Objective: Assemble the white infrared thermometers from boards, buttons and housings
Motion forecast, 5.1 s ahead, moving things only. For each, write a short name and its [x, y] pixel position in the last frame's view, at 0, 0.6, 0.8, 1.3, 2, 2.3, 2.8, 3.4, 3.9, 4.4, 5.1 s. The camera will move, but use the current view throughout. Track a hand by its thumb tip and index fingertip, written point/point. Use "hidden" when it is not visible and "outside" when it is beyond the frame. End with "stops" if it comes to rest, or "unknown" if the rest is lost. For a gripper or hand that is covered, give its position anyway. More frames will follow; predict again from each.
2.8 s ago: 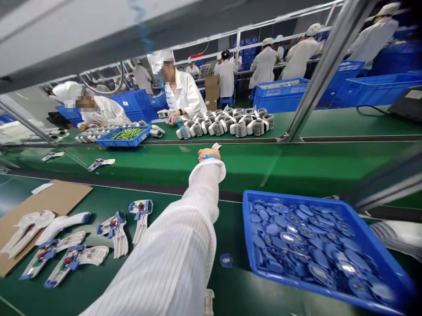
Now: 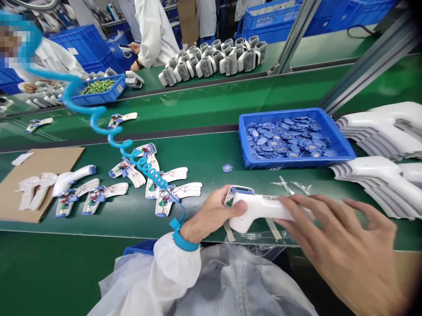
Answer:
thermometer half-shell with circuit board: [239, 195] [249, 198] [249, 200] [248, 207] [245, 206] [257, 209] [244, 210] [239, 198] [231, 199] [231, 178] [248, 182]
white thermometer housing cover: [335, 184] [252, 217] [250, 217] [249, 223] [246, 216] [251, 215] [246, 218] [245, 201] [236, 202] [227, 178] [249, 190]
left hand: [252, 199]/[248, 197] [241, 219]/[235, 194] [239, 220]/[232, 195] [242, 224]/[232, 195] [252, 223]/[241, 206] [247, 222]/[242, 197] [258, 228]/[245, 214] [259, 212]/[247, 199] [226, 209]/[229, 196] [235, 183]/[231, 179] [253, 192]/[251, 181]

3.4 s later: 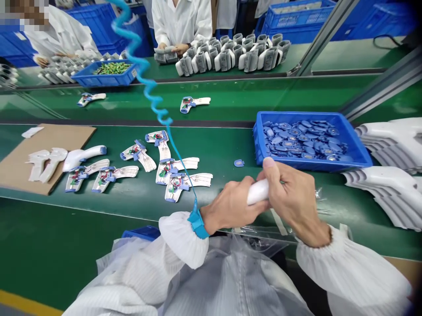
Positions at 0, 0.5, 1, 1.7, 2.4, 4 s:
thermometer half-shell with circuit board: [257, 188] [248, 188] [253, 166] [275, 171] [282, 196] [204, 86]
white thermometer housing cover: [259, 193] [252, 192] [248, 166] [276, 178] [287, 201] [205, 87]
thermometer half-shell with circuit board: [194, 104] [194, 104] [194, 104] [194, 104] [194, 104] [271, 85]
left hand: [271, 205]/[258, 193] [237, 200]/[241, 187] [252, 174]/[247, 171] [270, 184]/[267, 175] [259, 173]/[248, 193] [196, 89]/[187, 89]
right hand: [265, 160]/[259, 184] [281, 139]/[274, 138] [285, 141]/[278, 140] [282, 180]/[262, 162] [275, 206]/[270, 199] [279, 89]/[286, 86]

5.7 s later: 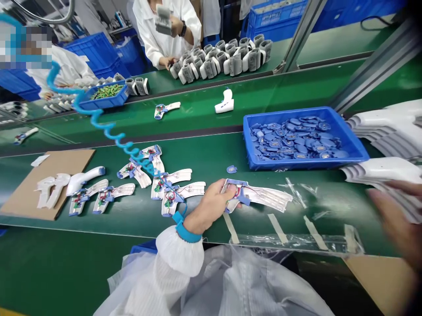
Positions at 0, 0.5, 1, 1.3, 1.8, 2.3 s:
thermometer half-shell with circuit board: [254, 195] [258, 192] [239, 195] [250, 193] [256, 194] [240, 213]
white thermometer housing cover: [392, 169] [322, 188] [277, 200] [257, 205] [261, 211] [242, 215]
left hand: [242, 183]/[240, 192] [244, 182]/[248, 189] [246, 182]/[251, 189] [259, 207]/[249, 190] [250, 211]/[242, 183] [252, 217]/[253, 203]

